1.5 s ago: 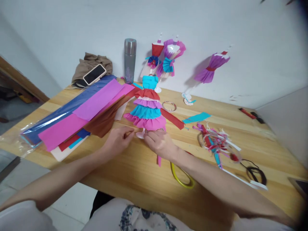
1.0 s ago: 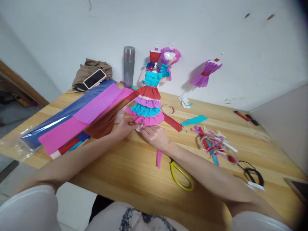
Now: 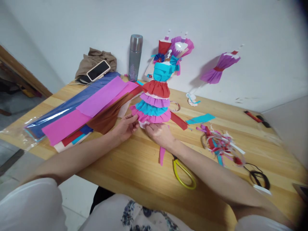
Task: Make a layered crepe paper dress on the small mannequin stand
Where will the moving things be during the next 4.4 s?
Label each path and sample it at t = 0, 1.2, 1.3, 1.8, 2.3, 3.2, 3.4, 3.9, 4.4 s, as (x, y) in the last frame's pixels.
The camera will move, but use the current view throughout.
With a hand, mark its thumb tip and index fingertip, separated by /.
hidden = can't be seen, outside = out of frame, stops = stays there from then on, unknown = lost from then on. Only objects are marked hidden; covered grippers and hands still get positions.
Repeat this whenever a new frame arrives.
small mannequin in tiered crepe paper dress: (155, 100) (154, 101) (154, 100) (152, 100) (151, 100) (151, 101) (151, 101) (152, 102) (147, 103)
left hand: (142, 115)/(137, 117) (138, 120)/(137, 124) (136, 117)/(130, 125) (145, 117)/(140, 122) (144, 122)/(139, 127) (139, 126)/(140, 127) (136, 118)/(139, 113) (136, 114)/(134, 115) (136, 115)/(135, 118)

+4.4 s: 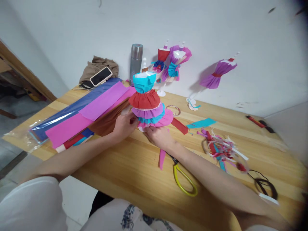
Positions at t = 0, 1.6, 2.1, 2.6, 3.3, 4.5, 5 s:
small mannequin in tiered crepe paper dress: (147, 108) (143, 112) (145, 115) (148, 118) (144, 126) (146, 127) (147, 127)
right hand: (146, 131)/(146, 131) (158, 119)/(162, 125) (164, 119)/(163, 124) (160, 121)/(164, 113) (154, 123)/(150, 123) (146, 118)/(144, 122) (147, 120)/(143, 123)

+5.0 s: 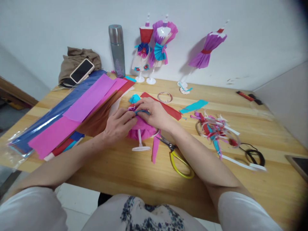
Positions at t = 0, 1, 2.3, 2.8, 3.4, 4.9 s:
left hand: (134, 121)/(139, 123) (130, 120)/(136, 117) (139, 124)/(140, 123) (139, 122)/(142, 123) (138, 122)/(140, 125) (135, 121)/(137, 125)
right hand: (137, 113)/(133, 117) (140, 118)/(133, 121) (147, 112)/(139, 113) (148, 115)/(139, 113) (147, 120)/(141, 122) (141, 115)/(138, 114)

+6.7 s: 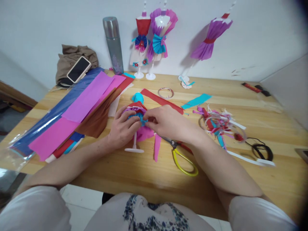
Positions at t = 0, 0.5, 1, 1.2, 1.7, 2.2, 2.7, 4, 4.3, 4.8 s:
left hand: (137, 122)/(140, 126) (139, 125)/(141, 129) (135, 132)/(142, 131) (131, 131)/(137, 131) (136, 145)/(141, 144) (133, 131)/(132, 142) (135, 129)/(137, 136) (136, 118)/(143, 127) (137, 121)/(143, 127) (139, 123)/(143, 128)
right hand: (148, 122)/(144, 125) (151, 121)/(145, 126) (153, 122)/(154, 127) (153, 128)/(155, 131) (153, 127)/(149, 130) (143, 126)/(139, 123) (139, 120)/(137, 121) (142, 117)/(138, 123) (141, 118)/(137, 119) (140, 120)/(135, 123)

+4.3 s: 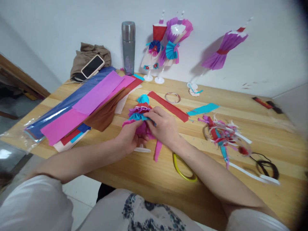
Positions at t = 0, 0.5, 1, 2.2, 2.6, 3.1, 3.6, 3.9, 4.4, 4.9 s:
left hand: (142, 120)/(148, 126) (144, 122)/(148, 127) (143, 126)/(146, 130) (141, 115)/(150, 126) (143, 121)/(148, 126) (145, 125)/(149, 129) (144, 125)/(148, 128) (145, 126)/(148, 129) (144, 121)/(147, 129) (145, 119)/(147, 128)
right hand: (147, 117)/(142, 118) (146, 119)/(141, 121) (152, 124)/(145, 126) (150, 117)/(147, 119) (149, 118)/(146, 117) (152, 123)/(144, 123) (154, 124)/(146, 121) (152, 123)/(143, 114) (149, 120)/(144, 122) (149, 125)/(144, 129)

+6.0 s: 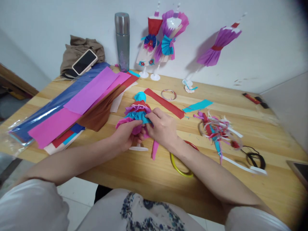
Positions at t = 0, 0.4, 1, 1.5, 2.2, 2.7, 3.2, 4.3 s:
left hand: (142, 122)/(144, 128) (142, 124)/(145, 130) (139, 128)/(144, 134) (143, 131)/(148, 135) (151, 137)/(150, 142) (142, 122)/(144, 137) (140, 128)/(143, 133) (138, 125)/(143, 126)
right hand: (149, 119)/(146, 121) (148, 128)/(142, 130) (151, 129)/(148, 129) (147, 128)/(144, 132) (151, 141)/(149, 147) (143, 119)/(139, 123) (143, 113)/(140, 118) (146, 119)/(138, 122)

